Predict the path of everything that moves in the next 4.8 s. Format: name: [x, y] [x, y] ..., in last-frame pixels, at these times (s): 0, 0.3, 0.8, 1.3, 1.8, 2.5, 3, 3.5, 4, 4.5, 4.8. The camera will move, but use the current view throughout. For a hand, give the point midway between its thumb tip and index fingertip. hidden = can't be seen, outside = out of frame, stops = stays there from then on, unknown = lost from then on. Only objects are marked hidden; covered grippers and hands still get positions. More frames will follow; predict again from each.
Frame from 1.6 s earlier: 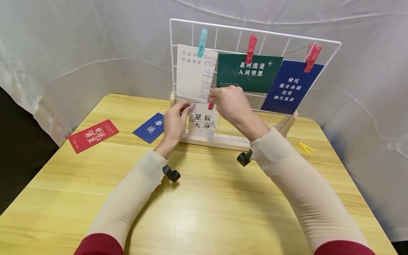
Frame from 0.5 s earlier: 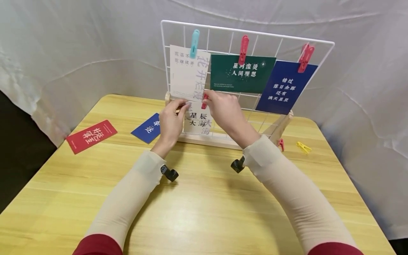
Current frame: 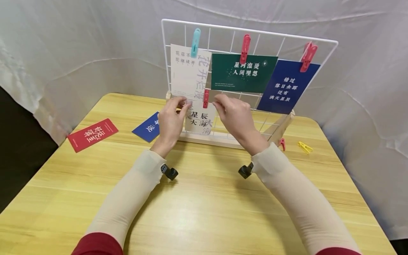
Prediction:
blue postcard with two large characters: [149, 127] [149, 127] [149, 127] [149, 127] [149, 127] [149, 127] [149, 127] [162, 127] [160, 128] [156, 133] [155, 135]
left hand: [190, 101] [190, 102] [188, 114] [177, 118] [162, 111] [155, 115] [152, 120] [151, 125] [148, 128] [145, 136] [145, 137]
right hand: [215, 102] [225, 108] [243, 117] [261, 123] [288, 123] [298, 130] [293, 135] [291, 140] [291, 142] [291, 145] [291, 146]

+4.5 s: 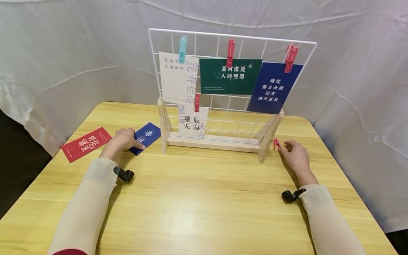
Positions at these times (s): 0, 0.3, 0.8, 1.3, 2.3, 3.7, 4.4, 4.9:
blue postcard with two large characters: [145, 137] [145, 139] [145, 139] [144, 140] [139, 130] [138, 107] [151, 108] [165, 112]
red clothespin: [276, 144] [277, 144] [277, 144] [277, 144] [278, 146] [284, 147] [289, 140] [294, 133]
left hand: [140, 142] [140, 143] [140, 142] [139, 144] [133, 125] [128, 107] [141, 110] [155, 111]
right hand: [284, 144] [284, 146] [283, 146] [283, 146] [285, 147] [286, 145] [291, 140] [296, 132]

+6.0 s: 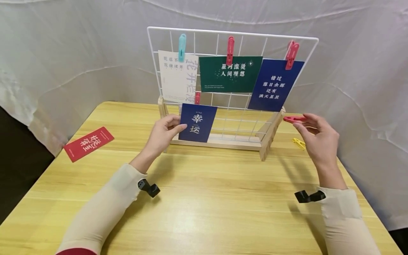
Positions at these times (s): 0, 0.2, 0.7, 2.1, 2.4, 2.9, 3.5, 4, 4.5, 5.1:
blue postcard with two large characters: [197, 123] [202, 122] [215, 121] [228, 121] [226, 123] stops
red clothespin: [294, 120] [294, 117] [281, 112] [243, 103] [238, 104] [235, 106] stops
left hand: [187, 124] [193, 123] [205, 121] [218, 122] [218, 123] [217, 124] [217, 127] [214, 129] [209, 131] [197, 134]
right hand: [300, 119] [299, 116] [288, 112] [246, 99] [239, 99] [234, 101] [232, 103] [238, 102] [254, 107] [272, 115]

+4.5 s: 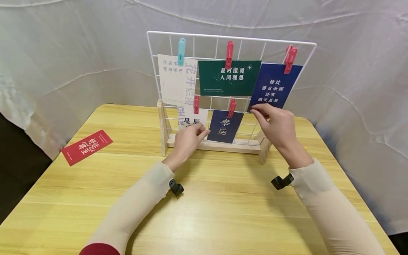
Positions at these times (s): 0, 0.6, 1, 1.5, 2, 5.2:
left hand: [208, 133] [196, 137] [179, 136] [151, 133] [130, 133] [93, 156]
right hand: [253, 110] [270, 118] [284, 124] [296, 130] [303, 135] [302, 148]

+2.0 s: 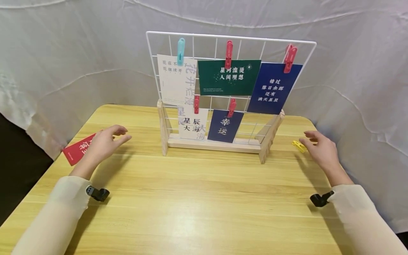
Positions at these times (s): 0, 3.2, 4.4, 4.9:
red postcard: [80, 149] [94, 153] [110, 150] [123, 145]
left hand: [130, 134] [94, 156] [108, 141] [117, 136]
right hand: [304, 134] [302, 147] stops

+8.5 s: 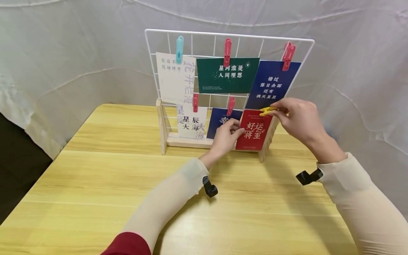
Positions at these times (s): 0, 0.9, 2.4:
yellow clothespin: [268, 111] [258, 109] [253, 111]
right hand: [272, 111] [262, 107] [254, 107]

